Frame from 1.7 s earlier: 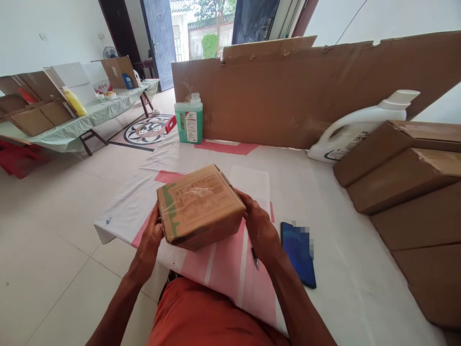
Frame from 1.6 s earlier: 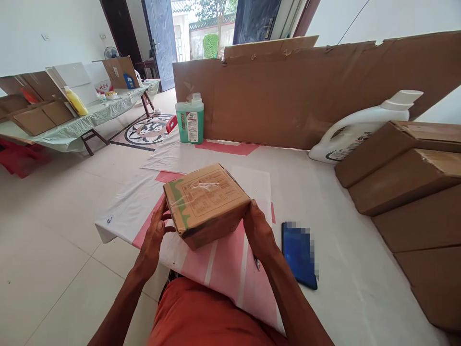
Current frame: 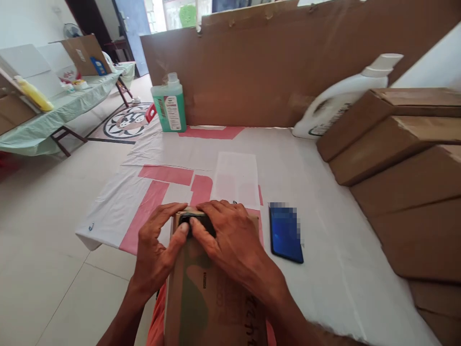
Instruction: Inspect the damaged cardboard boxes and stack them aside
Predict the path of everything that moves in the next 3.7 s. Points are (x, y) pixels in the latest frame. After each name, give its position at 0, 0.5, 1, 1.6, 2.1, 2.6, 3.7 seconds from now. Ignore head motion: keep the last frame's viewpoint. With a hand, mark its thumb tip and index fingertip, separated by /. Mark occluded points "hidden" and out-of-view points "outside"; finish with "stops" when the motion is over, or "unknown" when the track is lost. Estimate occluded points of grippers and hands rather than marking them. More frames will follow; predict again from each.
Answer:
coconut-print cardboard box: (212, 284) (216, 285) (218, 284) (210, 294) (208, 293) (218, 284) (217, 285)
pen with black grip: (235, 203) (235, 203) (248, 219) (297, 278) (296, 269) (410, 208) (242, 204)
left hand: (185, 220)/(187, 206) (182, 220)/(183, 211) (190, 233)/(190, 211) (213, 254)/(209, 213) (211, 251)/(210, 211) (197, 243)/(193, 208) (191, 235)/(185, 206)
right hand: (189, 217)/(193, 216) (231, 202)/(227, 196) (256, 229)/(259, 241) (236, 246)/(222, 237) (234, 243)/(228, 248) (291, 181)/(287, 187) (277, 230)/(283, 233)

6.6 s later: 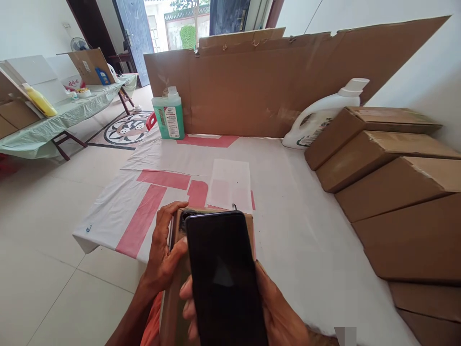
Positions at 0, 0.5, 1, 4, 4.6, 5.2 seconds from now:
coconut-print cardboard box: (179, 277) (209, 279) (210, 277) (163, 124) stops
plain taped cardboard box with a torn corner: (429, 313) (429, 313) (429, 313) (429, 313) (429, 313) outside
smartphone: (225, 281) (303, 264) hidden (278, 239) stops
left hand: (187, 233)/(186, 205) (181, 227)/(177, 203) (180, 224)/(178, 201) (159, 125)/(156, 132) (370, 258)/(359, 229) outside
right hand: (248, 255)/(199, 266) (334, 254)/(287, 246) unknown

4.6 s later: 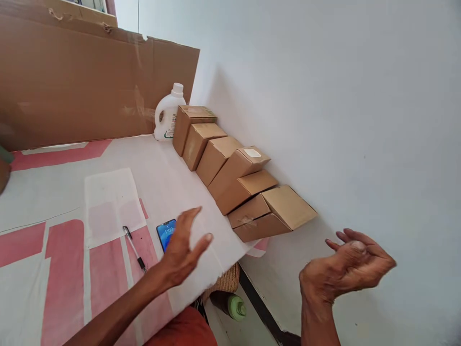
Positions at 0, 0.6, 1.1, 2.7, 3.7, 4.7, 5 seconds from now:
plain taped cardboard box with a torn corner: (270, 213) (280, 215) (164, 239) (57, 286) (14, 245) hidden outside
left hand: (207, 232)/(201, 208) (281, 227)/(240, 205) outside/(105, 261) outside outside outside outside
right hand: (354, 239)/(345, 231) (321, 236)/(289, 216) (185, 261)/(178, 247) (112, 277)/(100, 266) (35, 233)/(57, 211) outside outside

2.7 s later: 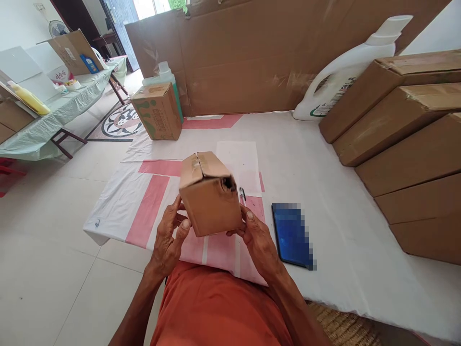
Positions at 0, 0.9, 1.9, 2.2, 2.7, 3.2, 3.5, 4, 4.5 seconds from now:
plain taped cardboard box with a torn corner: (210, 194) (197, 159) (182, 303) (187, 284) (188, 299) (194, 298) (197, 304) (197, 305) (194, 300)
pen with black grip: (243, 197) (243, 197) (243, 197) (243, 197) (246, 210) (330, 229) (303, 312) (305, 317) (256, 204)
left hand: (186, 217)/(182, 193) (182, 137)/(187, 142) (178, 261)/(176, 238) (190, 253)/(191, 240) (198, 273)/(202, 249) (206, 298)/(210, 245) (212, 305)/(211, 248) (213, 306)/(210, 250) (203, 295)/(205, 247)
right hand: (247, 210)/(228, 201) (221, 151)/(219, 148) (204, 268)/(204, 266) (200, 275)/(201, 273) (249, 223)/(254, 225) (273, 227)/(276, 227) (239, 285)/(231, 276) (233, 290)/(225, 291) (255, 229)/(256, 232)

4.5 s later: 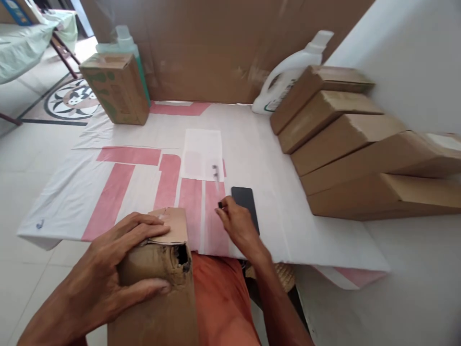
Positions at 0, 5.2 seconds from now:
plain taped cardboard box with a torn corner: (155, 284) (152, 293)
pen with black grip: (218, 187) (213, 202)
smartphone: (246, 208) (254, 221)
left hand: (165, 276)/(167, 230) (169, 250)/(165, 215)
right hand: (217, 210)/(218, 212) (265, 212)/(266, 230)

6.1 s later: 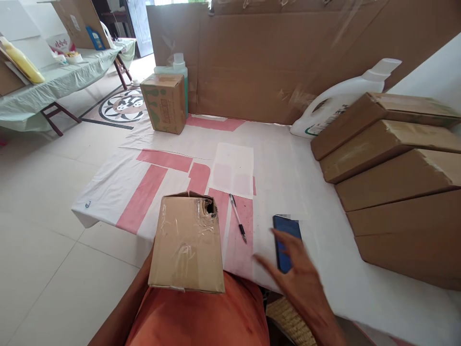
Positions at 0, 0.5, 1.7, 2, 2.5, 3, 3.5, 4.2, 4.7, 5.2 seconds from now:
plain taped cardboard box with a torn corner: (193, 239) (197, 217) (172, 185) (156, 138) (157, 125) (156, 118) stops
slim plain cardboard box: (414, 258) (414, 258) (414, 258) (414, 258) (414, 258) (414, 258) (414, 258) (327, 195) (187, 197) (181, 215)
right hand: (257, 252)/(267, 231) (221, 221)/(226, 200) (200, 187)/(193, 202) (174, 141)/(170, 154) (170, 132)/(170, 137) (296, 179)/(288, 179) outside (372, 217)/(361, 206) (220, 202)/(220, 188) (212, 204)/(206, 201)

